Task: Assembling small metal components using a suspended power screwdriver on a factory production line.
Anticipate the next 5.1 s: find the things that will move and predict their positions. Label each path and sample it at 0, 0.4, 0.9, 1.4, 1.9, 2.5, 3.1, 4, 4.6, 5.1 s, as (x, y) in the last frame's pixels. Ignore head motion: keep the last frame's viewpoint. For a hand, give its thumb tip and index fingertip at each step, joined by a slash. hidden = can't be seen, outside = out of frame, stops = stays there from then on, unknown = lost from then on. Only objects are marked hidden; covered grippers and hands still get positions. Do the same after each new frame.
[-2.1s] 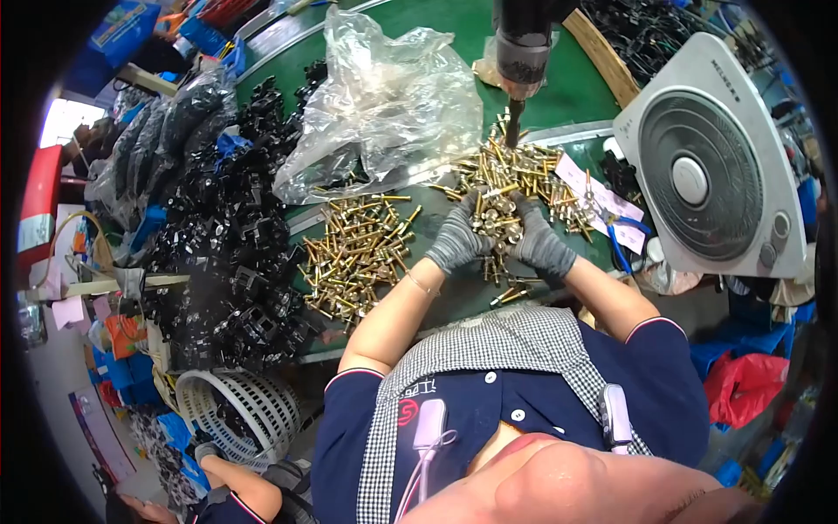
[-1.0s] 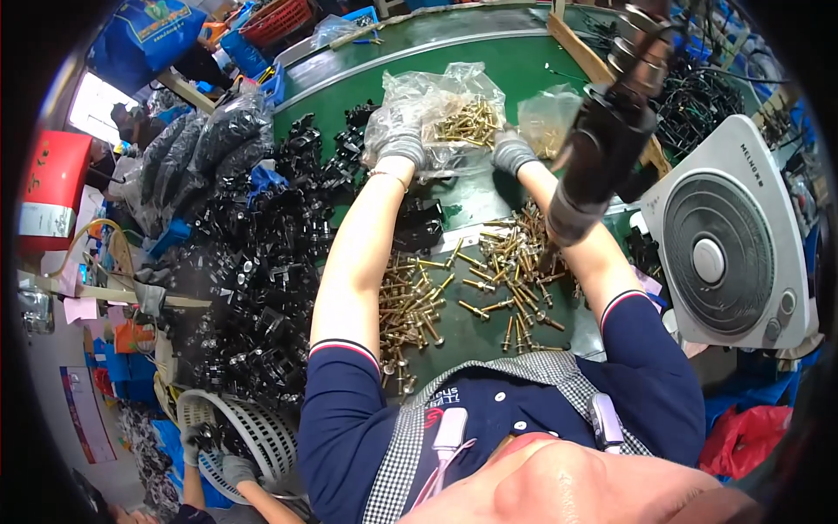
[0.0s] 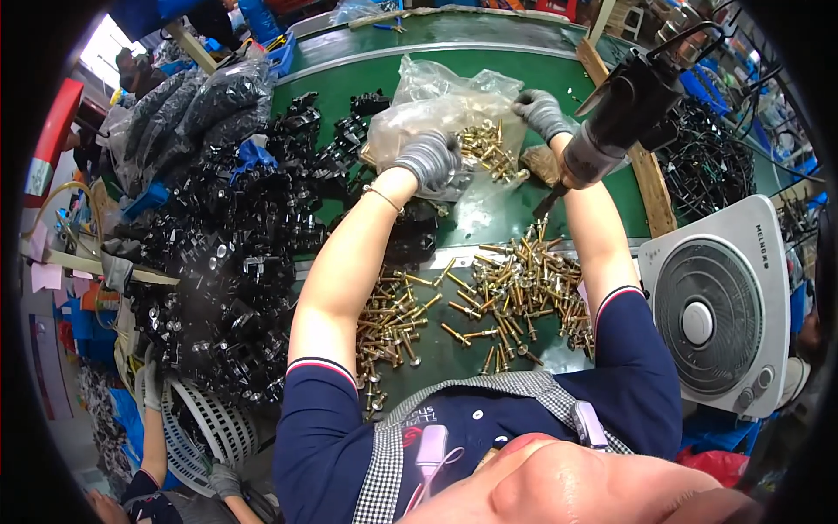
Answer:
large clear plastic bag: (443, 128) (450, 129) (445, 132) (467, 127) (462, 156) stops
handful of brass bolts: (521, 278) (521, 278) (521, 278) (521, 278) (522, 278) (511, 279) (499, 160) stops
handful of brass bolts: hidden hidden hidden hidden hidden hidden (525, 341) (525, 341) (524, 334) (521, 313)
left hand: (457, 160)/(455, 156) (471, 205)/(469, 206) (481, 181)/(480, 170) (522, 183)/(517, 181) (485, 312)/(479, 252) (485, 245)/(500, 243) (447, 263)/(458, 235) (459, 402)/(464, 342) (472, 379)/(470, 309) (493, 334)/(499, 276)
right hand: (511, 111)/(513, 107) (552, 165)/(554, 162) (532, 183)/(538, 172) (533, 112)/(537, 114) (546, 271)/(530, 220) (511, 300)/(501, 248) (527, 211)/(523, 199) (553, 336)/(577, 310) (535, 381)/(561, 325) (532, 335)/(533, 284)

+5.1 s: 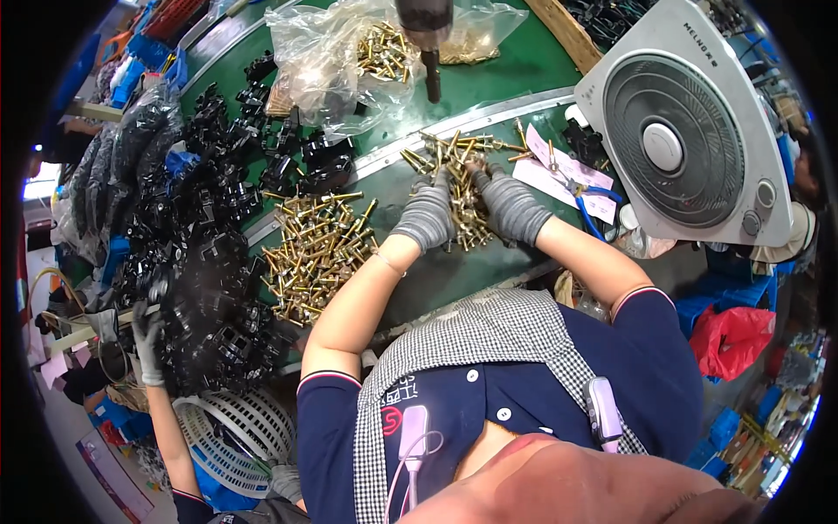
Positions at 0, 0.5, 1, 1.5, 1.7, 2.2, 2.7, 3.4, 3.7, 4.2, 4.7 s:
handful of brass bolts: (465, 190) (442, 132) (375, 57) (365, 59) stops
handful of brass bolts: hidden hidden (446, 170) (446, 170) (446, 170) (444, 180) (449, 205) (461, 192) (461, 192) (458, 190) (464, 186)
left hand: (451, 224)/(437, 166) (457, 147)/(446, 119) (373, 100)/(368, 85) (327, 181)/(323, 172) (334, 208)/(331, 203) (378, 221)/(368, 224) (403, 204)/(382, 186) (443, 223)/(415, 189) (451, 231)/(419, 195) (475, 259)/(435, 208) (469, 243)/(427, 185)
right hand: (490, 212)/(471, 160) (439, 157)/(437, 108) (435, 57)/(438, 49) (419, 13)/outside (441, 90)/(434, 74) (415, 123)/(417, 106) (446, 164)/(439, 149) (534, 152)/(535, 137) (518, 185)/(512, 159) (546, 160)/(551, 151) (511, 157)/(495, 121)

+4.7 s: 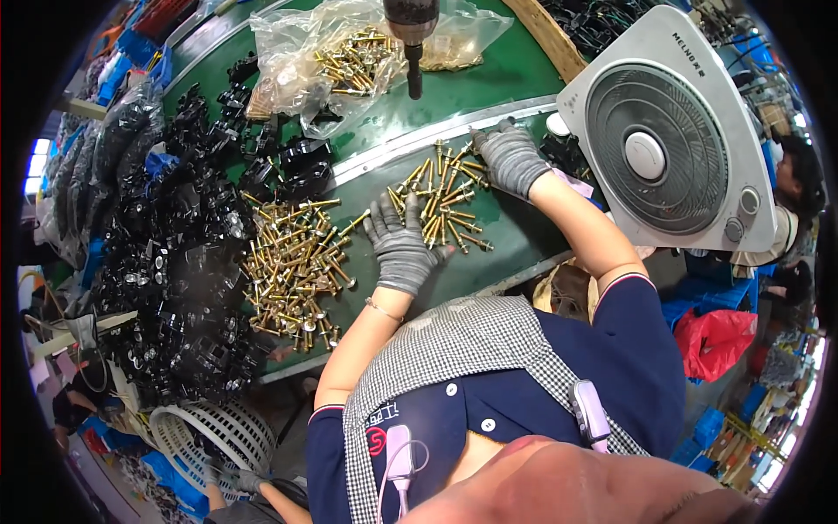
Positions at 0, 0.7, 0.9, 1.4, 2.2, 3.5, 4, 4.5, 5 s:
handful of brass bolts: (445, 194) (429, 192) (431, 188) (406, 175) (354, 62) (354, 62) (354, 62) (354, 62) hidden
few brass bolts: hidden hidden hidden hidden (448, 224) (448, 224) (440, 217) (433, 208) (355, 56)
left hand: (449, 251)/(408, 192) (430, 259)/(390, 199) (430, 239)/(388, 174) (409, 181)/(399, 166) (363, 152)/(360, 121) (360, 119)/(352, 111) (438, 206)/(415, 197) (399, 188)/(390, 183) (311, 52)/(312, 51)
right hand: (493, 166)/(479, 130) (485, 213)/(452, 163) (482, 188)/(434, 143) (417, 183)/(394, 150) outside (410, 141)/(406, 137) (463, 252)/(448, 223) (460, 214)/(455, 201) (374, 16)/(379, 4)

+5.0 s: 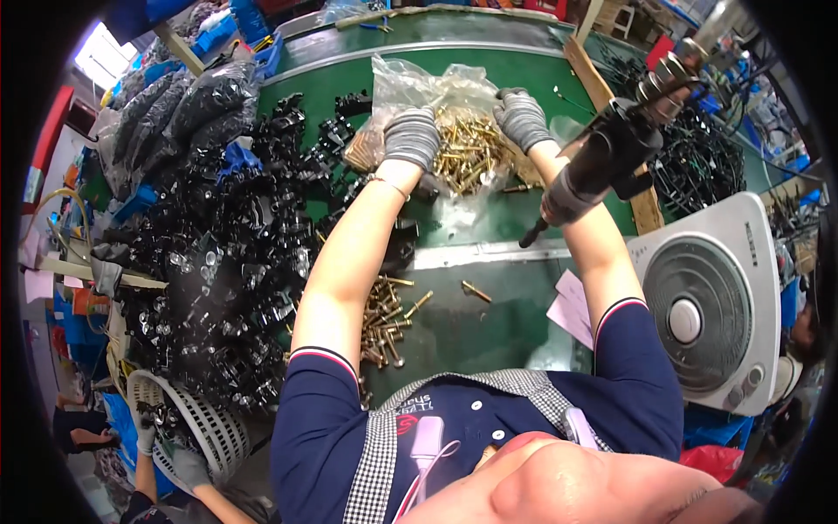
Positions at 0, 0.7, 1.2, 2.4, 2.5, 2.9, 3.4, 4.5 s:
large clear plastic bag: (443, 131) (432, 126) (444, 130) (447, 128) (435, 130) (429, 136) (444, 133) (488, 203)
left hand: (426, 123)/(426, 121) (399, 125)/(398, 121) (393, 97)/(386, 99) (502, 195)/(504, 195) (493, 197)/(494, 200) (494, 196)/(492, 193) (518, 178)/(505, 178) (425, 254)/(413, 243)
right hand: (492, 107)/(498, 95) (444, 117)/(438, 107) (500, 85)/(506, 82) (514, 158)/(531, 157) (506, 171)/(519, 166) (506, 128)/(517, 130) (525, 114)/(531, 128) (456, 249)/(456, 232)

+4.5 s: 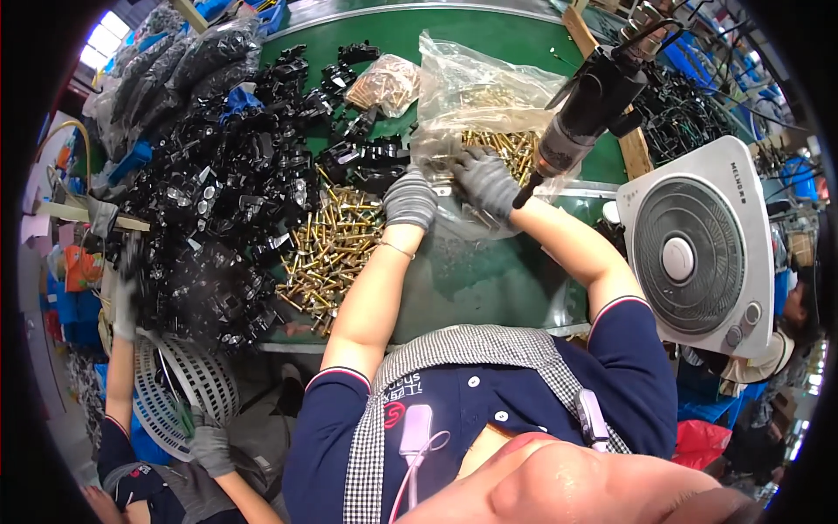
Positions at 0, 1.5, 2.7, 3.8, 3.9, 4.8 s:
large clear plastic bag: (487, 128) (496, 121) (482, 128) (481, 176) (481, 182) (471, 187)
single brass bolt: hidden hidden (458, 306) (458, 306) (492, 285) (486, 240)
left hand: (423, 185)/(412, 176) (454, 136)/(448, 140) (449, 169)/(452, 175) (455, 217)/(459, 203) (447, 236)/(450, 227) (407, 244)/(405, 245)
right hand: (453, 181)/(455, 165) (473, 219)/(476, 207) (515, 198)/(503, 169) (505, 255)/(507, 240) (493, 281)/(498, 268) (492, 260)/(489, 252)

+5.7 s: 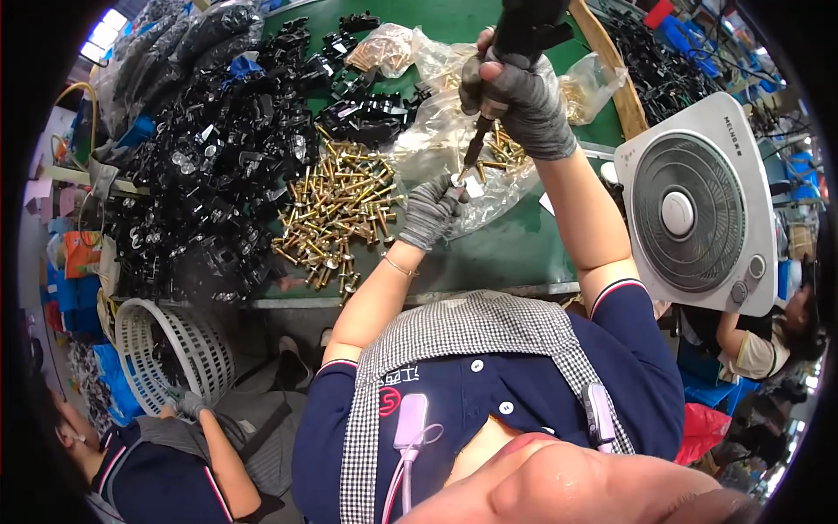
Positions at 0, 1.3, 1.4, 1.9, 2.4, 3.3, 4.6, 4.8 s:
black power screwdriver: (517, 46) (562, 37) (555, 39) (525, 53) (519, 56) (525, 43) (576, 40) (560, 37)
brass bolt with round head: hidden hidden (352, 262) (410, 226) (453, 206) (455, 173) (404, 195) (449, 214)
left hand: (462, 188)/(465, 192) (362, 283)/(343, 279) (368, 267)/(350, 272) (420, 238)/(419, 239) (454, 207)/(452, 204) (467, 171)/(469, 175) (386, 220)/(403, 198) (360, 236)/(362, 232)
right hand: (492, 72)/(476, 45) (534, 53)/(513, 29) (526, 52)/(507, 29) (501, 90)/(465, 47) (485, 87)/(473, 54) (502, 52)/(499, 31) (534, 52)/(523, 22) (518, 40)/(519, 14)

